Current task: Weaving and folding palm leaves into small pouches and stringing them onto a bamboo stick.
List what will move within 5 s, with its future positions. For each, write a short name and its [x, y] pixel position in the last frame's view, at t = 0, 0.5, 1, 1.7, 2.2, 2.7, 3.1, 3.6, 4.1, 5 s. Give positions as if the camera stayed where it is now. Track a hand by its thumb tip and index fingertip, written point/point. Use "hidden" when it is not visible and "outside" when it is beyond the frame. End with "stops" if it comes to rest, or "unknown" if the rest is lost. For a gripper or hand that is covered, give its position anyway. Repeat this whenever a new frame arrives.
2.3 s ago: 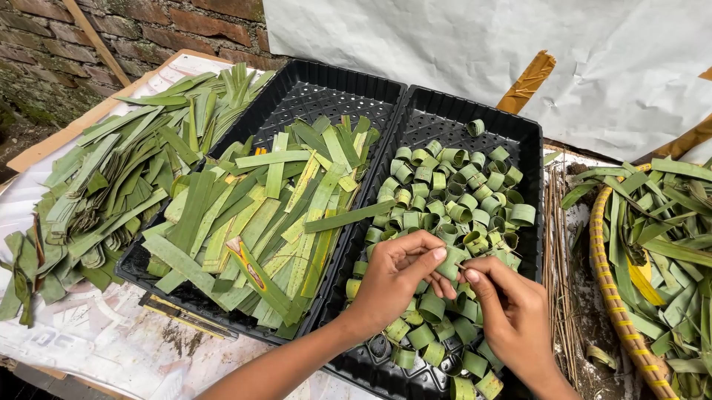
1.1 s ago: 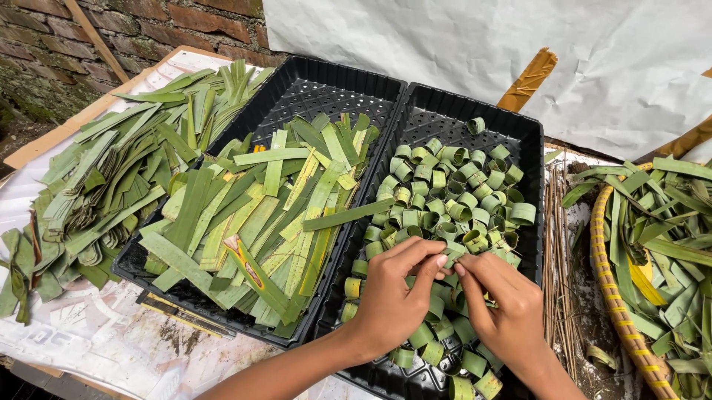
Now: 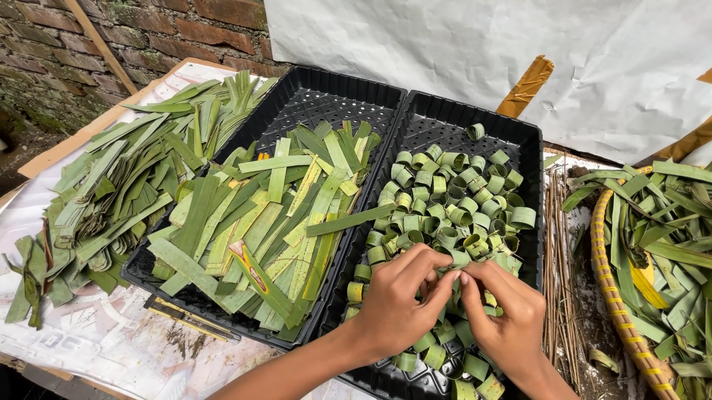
right hand: [464, 276]/[457, 277] [466, 281]/[459, 290] [458, 284]/[452, 278] [461, 286]/[458, 289] [462, 289]/[458, 281] [465, 292]/[455, 290] [471, 277]/[470, 281] [472, 285]/[464, 284] [475, 285]/[465, 285] [472, 281]/[474, 277]

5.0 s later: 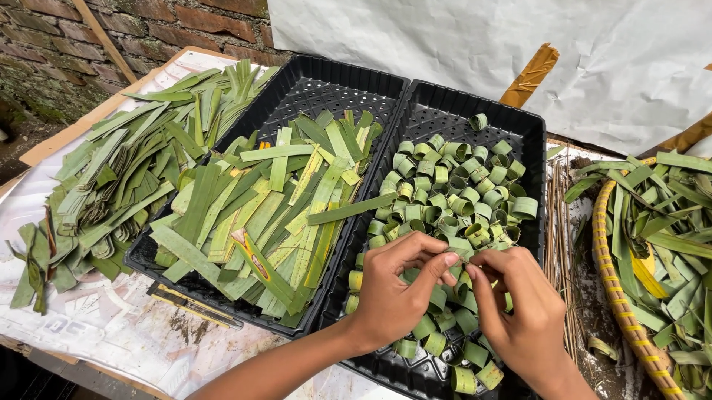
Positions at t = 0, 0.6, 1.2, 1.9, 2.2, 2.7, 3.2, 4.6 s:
left hand: [453, 256]/[453, 261] [453, 256]/[454, 258] [452, 256]/[458, 259] [451, 258]/[454, 264] [455, 259]/[457, 263] [444, 247]/[456, 249] [453, 254]/[464, 250] [452, 255]/[463, 255]

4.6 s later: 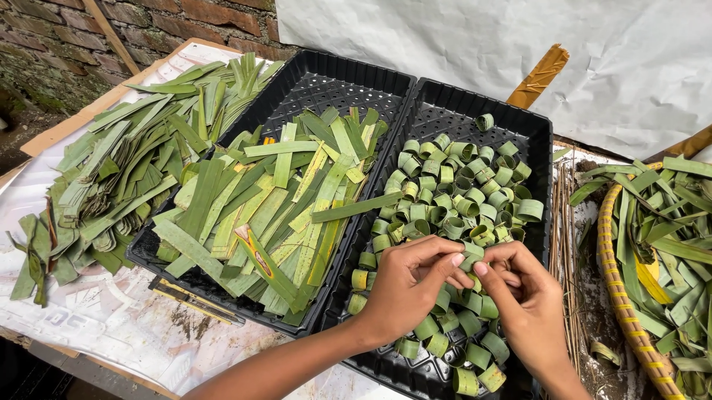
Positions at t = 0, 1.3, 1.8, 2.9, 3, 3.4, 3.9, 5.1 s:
wide green palm leaf strip: hidden hidden hidden hidden [286, 206] [343, 204] [440, 256] [464, 251]
left hand: [460, 257]/[471, 257] [304, 230]/[304, 216] [264, 234]/[263, 215] [266, 221]/[263, 213] [272, 217]/[271, 205] [323, 218]/[328, 204] [438, 265]/[443, 256] [448, 240]/[461, 228]
right hand: [478, 267]/[479, 271] [439, 258]/[418, 247] [312, 224]/[316, 232] [298, 195]/[309, 200] [302, 190]/[315, 195] [368, 197]/[351, 196] [480, 231]/[481, 226] [465, 264]/[467, 245]

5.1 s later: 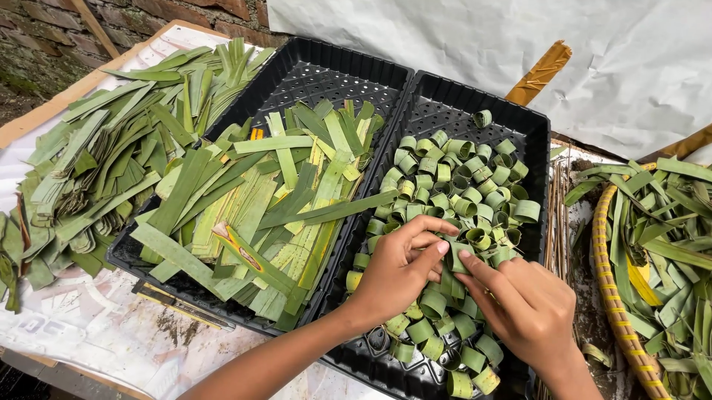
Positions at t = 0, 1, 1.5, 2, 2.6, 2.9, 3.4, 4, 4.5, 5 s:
wide green palm leaf strip: [461, 258] [471, 257] [480, 260] [477, 252] [464, 244] [463, 244] [471, 249] [463, 242] stops
left hand: [445, 245]/[458, 233] [451, 258]/[460, 235] [467, 271]/[468, 263] [467, 267]/[470, 254] [456, 252]/[458, 245] [455, 256]/[457, 249] [462, 267]/[463, 258] [456, 251]/[457, 243] [454, 255]/[455, 254] [455, 259]/[456, 256]
right hand: [462, 271]/[465, 253] [470, 270]/[484, 282] [478, 268]/[493, 284] [486, 266]/[487, 275] [475, 273]/[470, 271] [476, 272]/[467, 269] [480, 268]/[482, 264] [488, 269]/[477, 257] [476, 274]/[469, 267] [476, 276]/[466, 270]

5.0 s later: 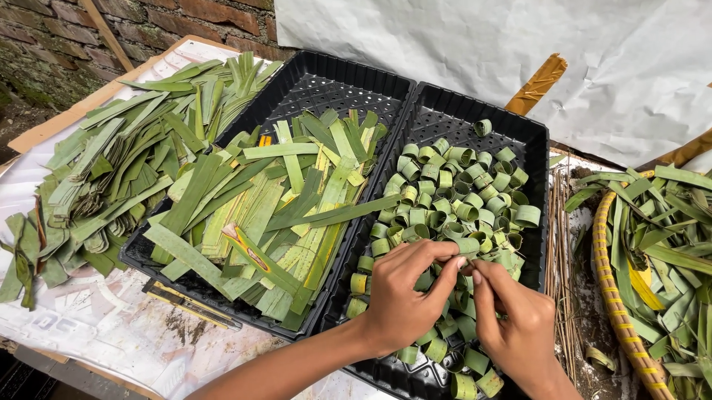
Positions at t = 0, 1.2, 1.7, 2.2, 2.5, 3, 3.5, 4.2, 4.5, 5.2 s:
wide green palm leaf strip: [466, 247] [469, 248] [465, 257] [458, 260] [463, 250] [462, 250] [464, 250] [473, 258] [474, 261] hidden
left hand: [458, 258]/[459, 255] [456, 263]/[467, 263] [459, 252]/[466, 259] [454, 250]/[457, 266] [454, 256]/[463, 246] [456, 259]/[463, 247] [458, 260]/[459, 256] [469, 272]/[464, 267] [468, 274]/[466, 273] [457, 247]/[459, 248]
right hand: [479, 277]/[470, 272] [473, 272]/[468, 285] [480, 271]/[471, 277] [471, 271]/[460, 285] [473, 265]/[469, 269] [468, 266]/[468, 272] [467, 267]/[460, 276] [481, 274]/[470, 278] [482, 276]/[474, 293] [490, 284]/[480, 281]

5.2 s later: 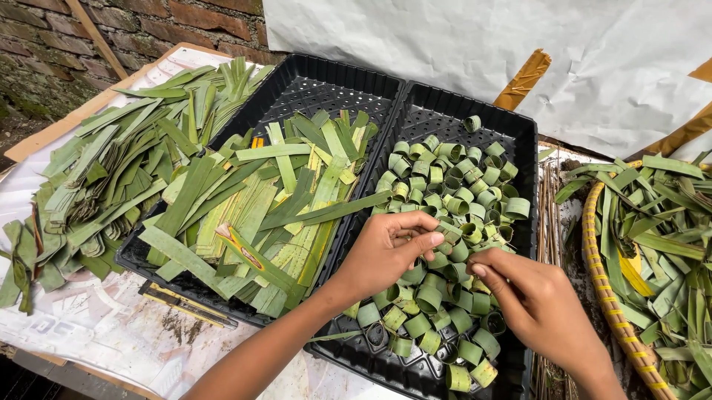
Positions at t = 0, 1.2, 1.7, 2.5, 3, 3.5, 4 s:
long thin bamboo stick: hidden hidden hidden hidden hidden [528, 279] [591, 336]
left hand: [443, 239]/[445, 240] [438, 254]/[447, 244] [433, 244]/[444, 243] [516, 300]/[522, 304] [512, 291]/[529, 288] [416, 241]/[417, 246] [432, 306]/[429, 315]
right hand: [476, 274]/[467, 272] [453, 283]/[450, 260] [518, 247]/[529, 260] [548, 319]/[556, 332] [581, 320]/[585, 332] [612, 319]/[610, 313] [507, 323]/[509, 312]

